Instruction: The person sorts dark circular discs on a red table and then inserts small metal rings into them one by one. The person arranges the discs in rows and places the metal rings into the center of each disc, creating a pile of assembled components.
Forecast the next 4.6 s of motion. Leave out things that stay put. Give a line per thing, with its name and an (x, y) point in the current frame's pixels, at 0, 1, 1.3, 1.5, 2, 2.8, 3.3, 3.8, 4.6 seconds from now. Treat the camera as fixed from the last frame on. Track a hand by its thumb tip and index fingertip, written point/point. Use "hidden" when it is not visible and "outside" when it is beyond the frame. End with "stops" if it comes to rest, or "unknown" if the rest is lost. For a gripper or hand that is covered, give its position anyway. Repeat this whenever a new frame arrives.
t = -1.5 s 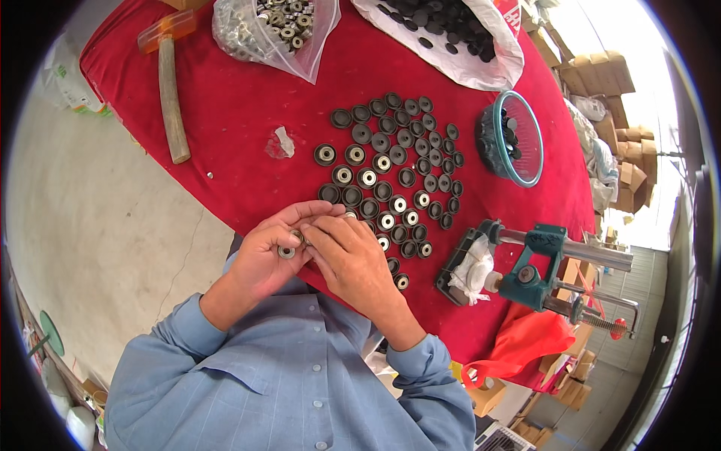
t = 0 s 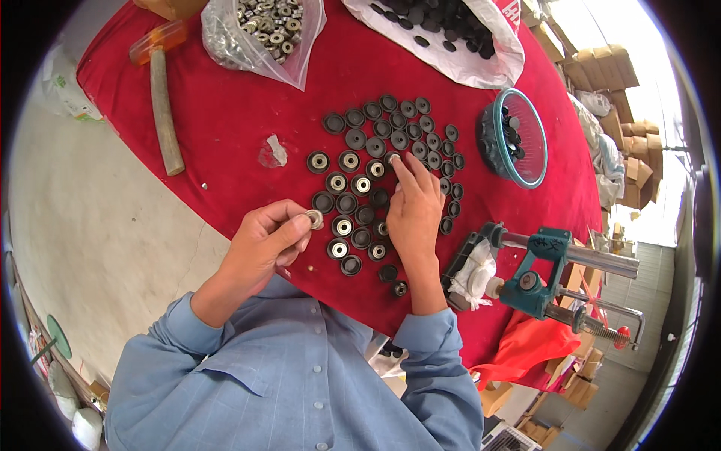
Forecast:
small metal ring: (393, 160) (375, 147) stops
small metal ring: (314, 219) (280, 207) (292, 189) (337, 157) hidden hidden hidden (354, 140) (354, 140)
left hand: (304, 216)/(312, 225) (283, 213)/(294, 197) (290, 195)/(304, 184) (332, 163)/(342, 146) (345, 145)/(355, 135) (317, 147)/(346, 136) (312, 144)/(345, 133) (249, 7)/outside (278, 10)/outside
right hand: (396, 190)/(394, 161) (379, 161)/(377, 147) (380, 177)/(376, 153) (388, 177)/(387, 152) (410, 266)/(413, 252) (411, 270)/(418, 258) (405, 270)/(413, 260) (416, 265)/(416, 257) (406, 266)/(410, 254)

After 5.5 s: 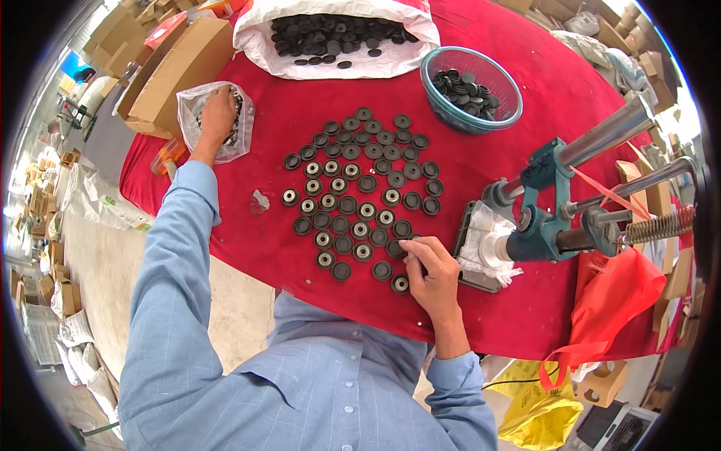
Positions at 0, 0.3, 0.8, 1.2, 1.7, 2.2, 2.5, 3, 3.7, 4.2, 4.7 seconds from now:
handful of metal rings: hidden hidden (220, 104) (294, 175) (319, 190) (344, 205) (344, 202) (345, 200) (355, 212) (348, 209) (351, 205)
small metal ring: hidden hidden hidden hidden (385, 222) (402, 180) (404, 182) (403, 181) (388, 181) stops
small metal ring: hidden hidden hidden hidden hidden hidden hidden hidden (372, 207) (421, 177) (416, 171)
left hand: (229, 92)/(227, 90) (200, 92)/(203, 91) (208, 94)/(211, 93) (299, 147)/(304, 163) (383, 229)/(380, 244) (341, 179)/(364, 179) (339, 176)/(362, 178) (341, 175)/(363, 175) (351, 186)/(374, 187) (345, 181)/(370, 183) (347, 180)/(371, 180)
right hand: (410, 257)/(404, 244) (408, 257)/(401, 245) (409, 256)/(402, 243) (412, 239)/(407, 220) (392, 222)/(388, 214) (409, 189)/(405, 176) (412, 198)/(405, 180) (414, 203)/(402, 179) (372, 219)/(372, 194) (421, 182)/(422, 170) (428, 187)/(420, 168)

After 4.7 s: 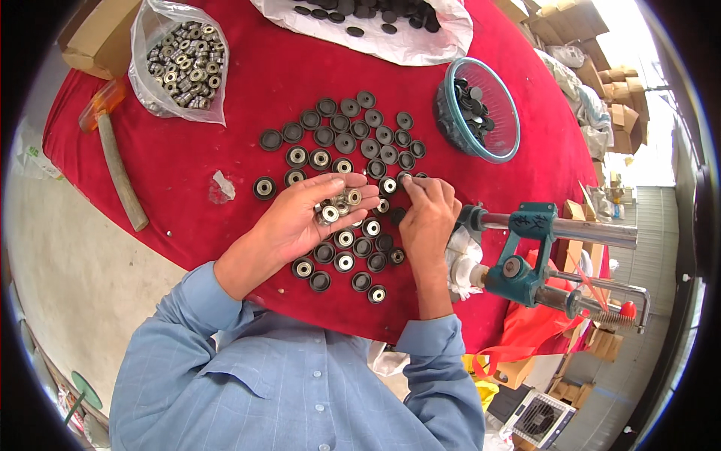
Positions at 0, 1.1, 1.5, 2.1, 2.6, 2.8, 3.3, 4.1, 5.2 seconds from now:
handful of metal rings: (336, 206) (337, 212) (336, 211) (330, 212) (332, 203) (331, 206) (330, 203) (324, 194) (314, 187)
small metal ring: hidden hidden hidden (358, 183) (388, 150) (379, 148) (374, 151) stops
small metal ring: hidden hidden hidden hidden hidden hidden hidden (355, 183) (349, 144)
left hand: (339, 178)/(361, 180) (339, 181)/(364, 186) (339, 179)/(364, 185) (346, 176)/(360, 186) (331, 175)/(354, 171) (330, 180)/(353, 172) (327, 177)/(353, 173) (318, 165)/(343, 160) (305, 157)/(326, 159)
right hand: (413, 197)/(410, 175) (396, 164)/(401, 152) (395, 175)/(391, 152) (381, 185)/(380, 164) (387, 157)/(388, 144) (379, 153)/(381, 143) (377, 174)/(372, 152) (357, 193)/(360, 171) (355, 174)/(351, 143)

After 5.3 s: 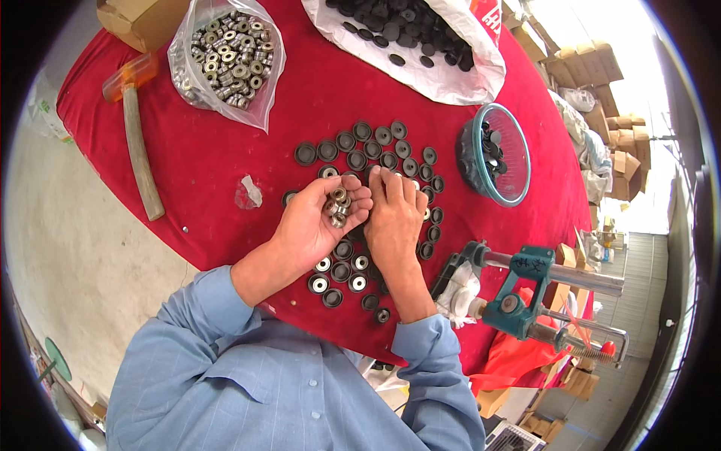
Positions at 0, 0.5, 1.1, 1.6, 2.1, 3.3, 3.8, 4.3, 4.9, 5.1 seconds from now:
small metal ring: hidden hidden hidden hidden hidden hidden (416, 172) (429, 153) stops
left hand: (332, 175)/(352, 182) (332, 180)/(356, 183) (332, 184)/(354, 176) (332, 184)/(354, 176) (335, 184)/(356, 179) (334, 179)/(359, 173) (344, 188)/(364, 175) (350, 195)/(370, 183) (350, 192)/(372, 182) (341, 178)/(373, 176)
right hand: (376, 200)/(379, 170) (376, 204)/(375, 173) (341, 227)/(348, 200) (336, 227)/(349, 205) (420, 173)/(428, 164) (393, 201)/(393, 178) (409, 180)/(417, 165) (432, 161)/(433, 152) (435, 176)/(433, 153) (414, 186)/(414, 158)

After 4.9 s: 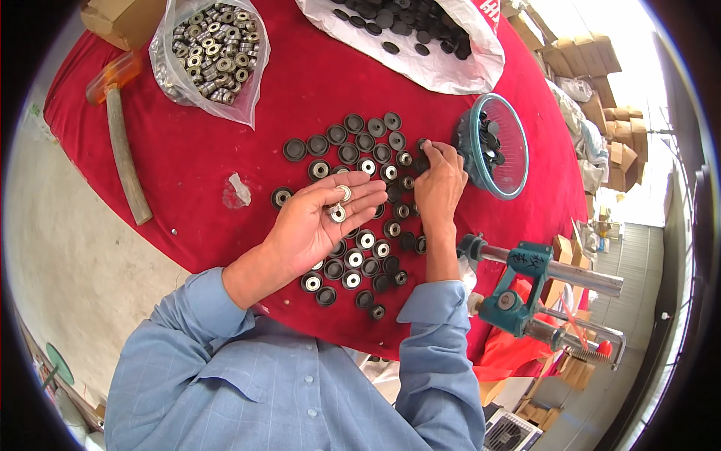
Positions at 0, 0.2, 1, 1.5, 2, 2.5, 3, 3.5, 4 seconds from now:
small metal ring: hidden hidden hidden hidden hidden (350, 206) (358, 206) (368, 206) (369, 119)
left hand: (342, 187)/(366, 175) (334, 173)/(367, 170) (343, 193)/(368, 185) (351, 209)/(370, 184) (348, 217)/(372, 179) (360, 210)/(369, 205) (370, 213)/(383, 218) (364, 205)/(369, 196) (366, 124)/(371, 116)
right hand: (431, 168)/(429, 144) (410, 180)/(409, 151) (400, 148)/(406, 139) (399, 167)/(396, 143) (358, 212)/(354, 195) (406, 121)/(406, 111) (398, 130)/(394, 118) (395, 146)/(388, 123) (426, 270)/(428, 256)

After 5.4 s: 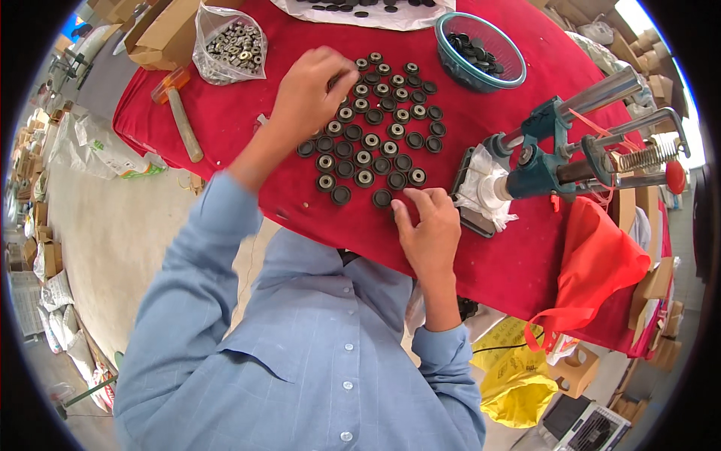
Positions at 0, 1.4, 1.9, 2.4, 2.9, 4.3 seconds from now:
dark round disc: (382, 198) (398, 212) (399, 217) stops
dark round disc: (340, 195) (312, 184) (320, 182) stops
dark round disc: (397, 180) (397, 180) (397, 180) (397, 180) (405, 187) (402, 165)
left hand: (349, 84)/(350, 76) (309, 195)/(309, 179) (317, 197)/(320, 180) (321, 201)/(330, 184) (337, 200)/(341, 176) (306, 164)/(303, 143)
right hand: (395, 203)/(407, 191) (402, 225)/(403, 210) (403, 243)/(397, 219) (406, 197)/(410, 180) (410, 191)/(417, 175) (402, 171)/(410, 154)

